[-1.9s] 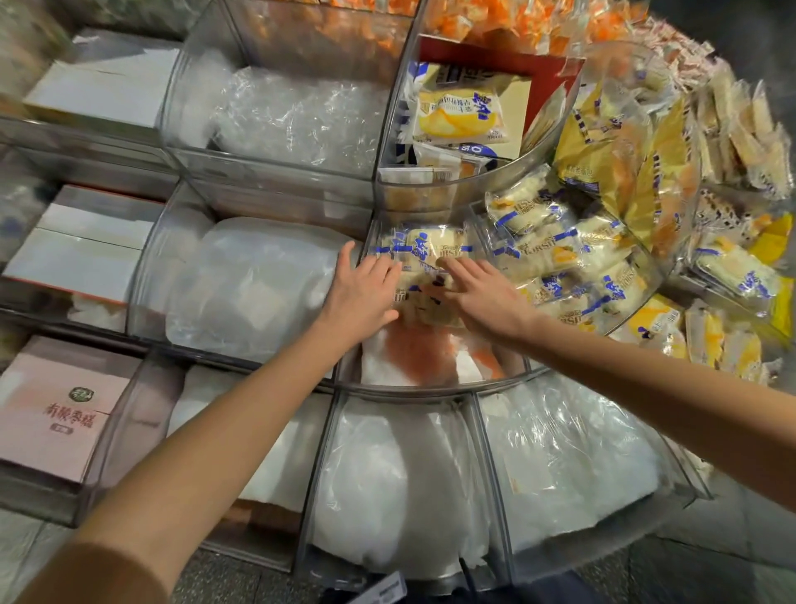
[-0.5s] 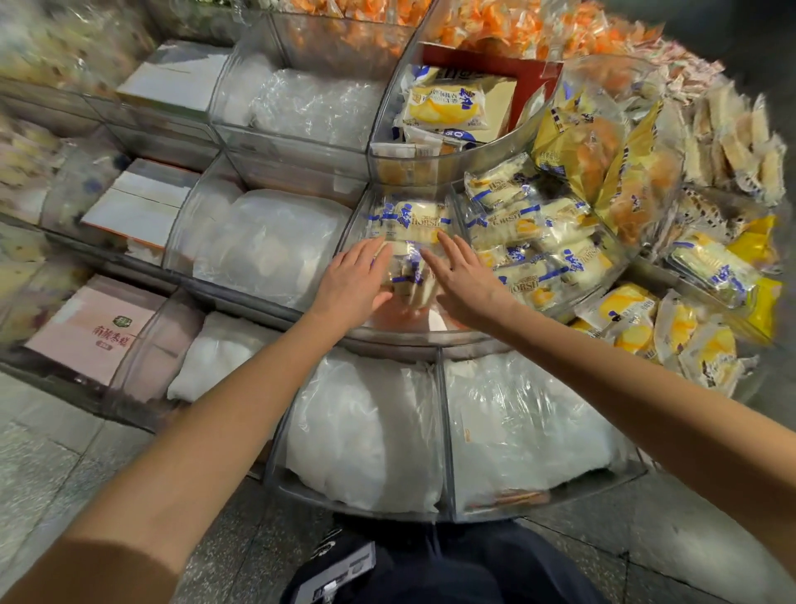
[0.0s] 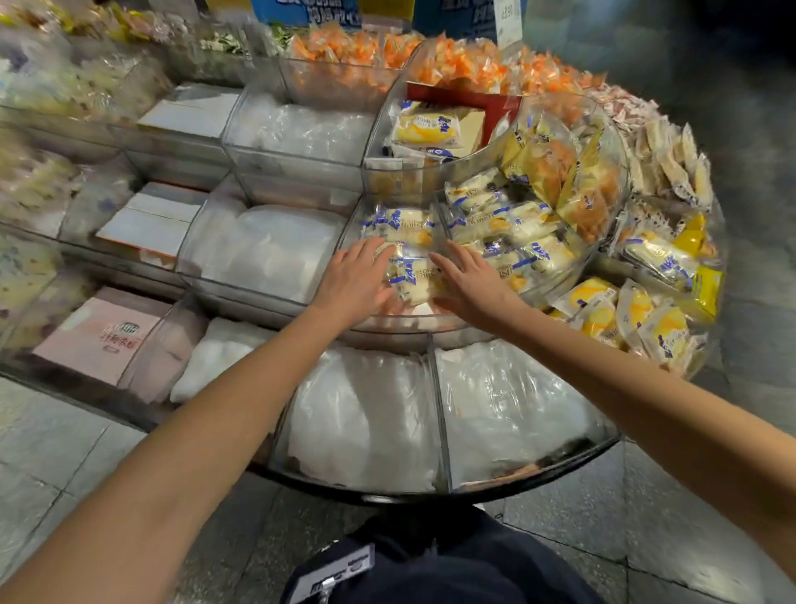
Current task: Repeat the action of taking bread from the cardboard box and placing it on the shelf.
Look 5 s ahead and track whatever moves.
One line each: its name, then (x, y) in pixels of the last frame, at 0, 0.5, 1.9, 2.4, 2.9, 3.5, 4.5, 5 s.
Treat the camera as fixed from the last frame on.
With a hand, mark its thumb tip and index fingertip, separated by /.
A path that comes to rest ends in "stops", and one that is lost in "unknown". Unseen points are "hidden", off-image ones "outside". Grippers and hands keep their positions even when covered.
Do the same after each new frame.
left hand: (394, 287)/(390, 241) (502, 367)/(524, 317) unknown
right hand: (434, 299)/(435, 249) (526, 405)/(567, 367) unknown

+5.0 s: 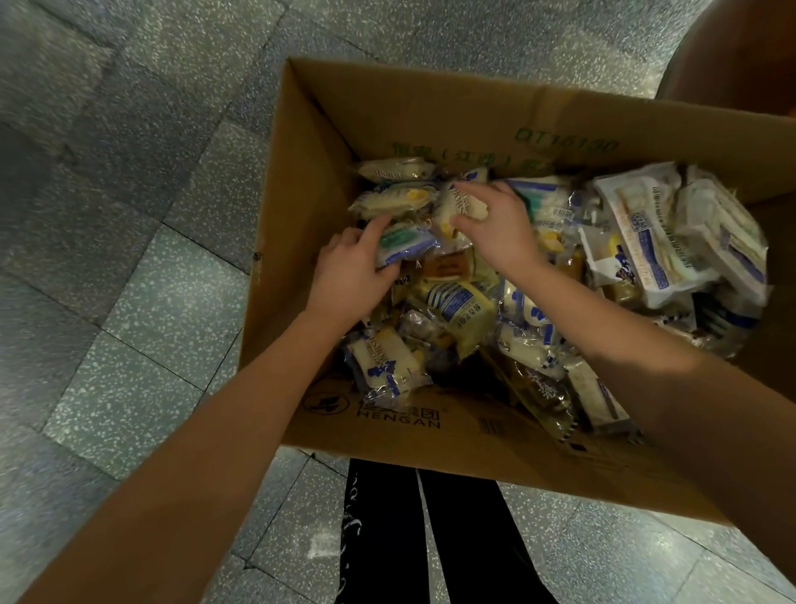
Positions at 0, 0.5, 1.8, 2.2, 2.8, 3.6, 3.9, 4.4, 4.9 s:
white and blue bread packet: (403, 243) (417, 258) (478, 307) outside hidden hidden hidden outside outside
white and blue bread packet: (459, 208) (518, 272) (591, 413) hidden hidden hidden hidden outside outside
left hand: (395, 261)/(386, 213) (416, 274)/(413, 256) (483, 316)/(480, 280) outside unknown
right hand: (453, 217)/(456, 182) (530, 284)/(517, 255) (621, 436)/(622, 400) unknown

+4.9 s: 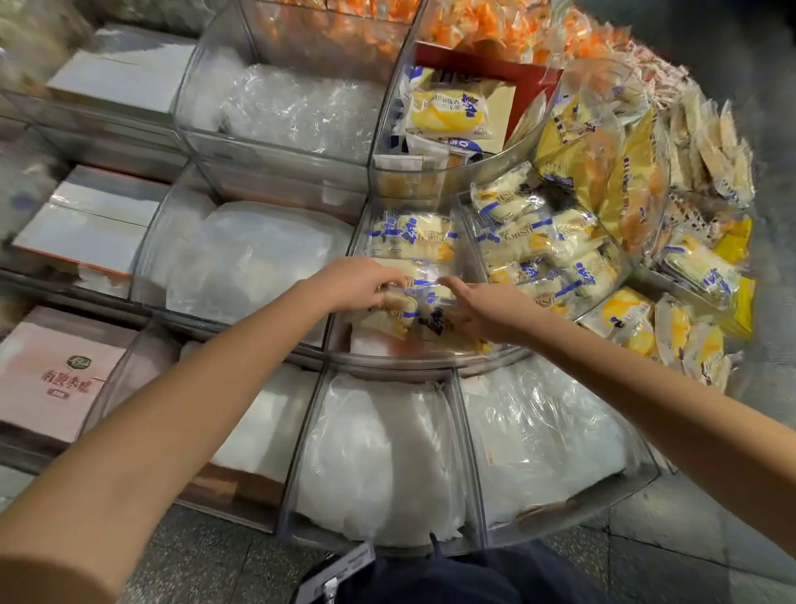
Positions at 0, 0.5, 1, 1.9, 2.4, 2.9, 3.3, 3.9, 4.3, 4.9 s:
white and blue bread packet: (389, 311) (385, 324) (386, 314) (384, 318) (385, 316) (396, 325) (409, 313) (409, 313) (409, 313) hidden
white and blue bread packet: (451, 321) (448, 322) (441, 295) (444, 314) (435, 311) (440, 318) (453, 310) (453, 310) (453, 310) hidden
left hand: (386, 294)/(405, 283) (381, 298)/(384, 285) (398, 315)/(396, 275) (392, 303)/(414, 253) (416, 305)/(410, 261) (412, 324)/(416, 270) (398, 321)/(401, 272) (342, 410)/(320, 356) outside unknown
right hand: (457, 312)/(444, 285) (442, 318)/(431, 303) (445, 279)/(442, 272) (463, 302)/(467, 299) (449, 320)/(439, 279) (445, 330)/(437, 281) (437, 321)/(444, 274) (401, 389)/(382, 338) outside outside

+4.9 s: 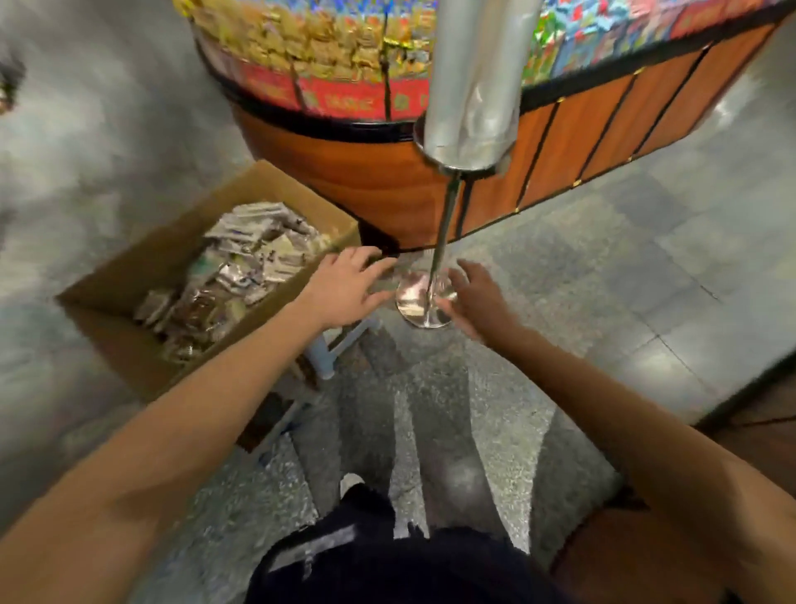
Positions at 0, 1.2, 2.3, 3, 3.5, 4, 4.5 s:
white and blue bread packet: hidden (166, 333) (210, 362) (154, 341) (149, 333) (148, 336) (128, 310)
white and blue bread packet: hidden (130, 304) (130, 304) (138, 315) (128, 291) (159, 300) (147, 269)
left hand: (385, 291)/(389, 255) (134, 332)/(133, 314) (194, 373)/(206, 337) (161, 345)/(140, 325) (155, 340)/(131, 326) (153, 346)/(133, 327) (137, 319)/(110, 303)
right hand: (437, 303)/(448, 271) (201, 285)/(198, 276) (184, 304)/(171, 300) (148, 300)/(147, 300) (157, 282)/(161, 287) (180, 292)/(178, 289) (159, 267)/(161, 266)

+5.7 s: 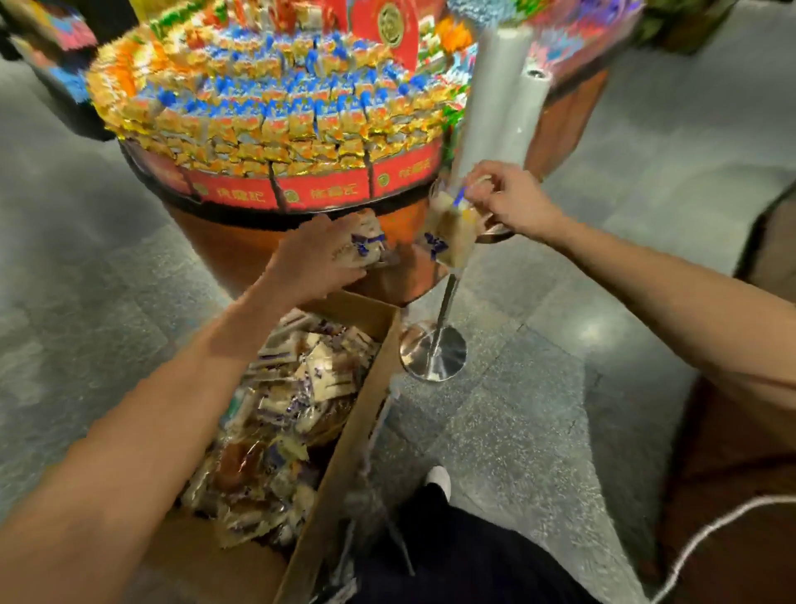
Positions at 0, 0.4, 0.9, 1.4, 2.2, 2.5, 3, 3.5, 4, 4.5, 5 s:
white and blue bread packet: (359, 245) (604, 250) outside outside outside outside outside outside outside outside outside
white and blue bread packet: (448, 230) (726, 277) outside outside outside outside outside outside outside outside outside
left hand: (367, 275)/(363, 218) (601, 284)/(614, 231) outside outside outside outside outside outside outside outside outside
right hand: (473, 195)/(468, 196) (777, 256)/(788, 256) outside outside outside outside outside outside outside outside outside

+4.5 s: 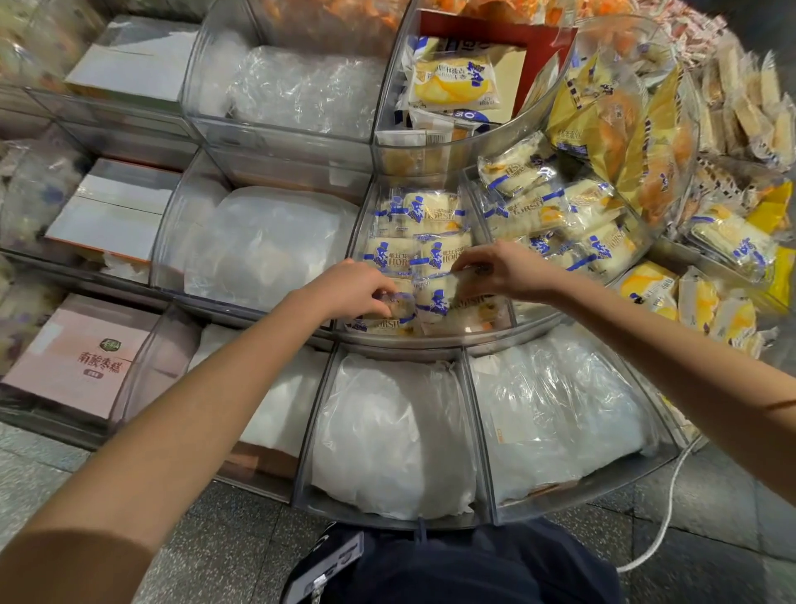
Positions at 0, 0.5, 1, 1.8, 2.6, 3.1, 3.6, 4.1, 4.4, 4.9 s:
white and blue bread packet: (382, 311) (395, 313) (400, 313) (397, 315) hidden hidden hidden hidden hidden hidden
left hand: (395, 310)/(386, 303) (406, 301)/(398, 288) (413, 300)/(409, 284) (538, 196)/(551, 164) outside outside unknown
right hand: (459, 290)/(452, 275) (449, 296)/(446, 283) (446, 315)/(418, 272) (586, 230)/(588, 194) outside outside unknown

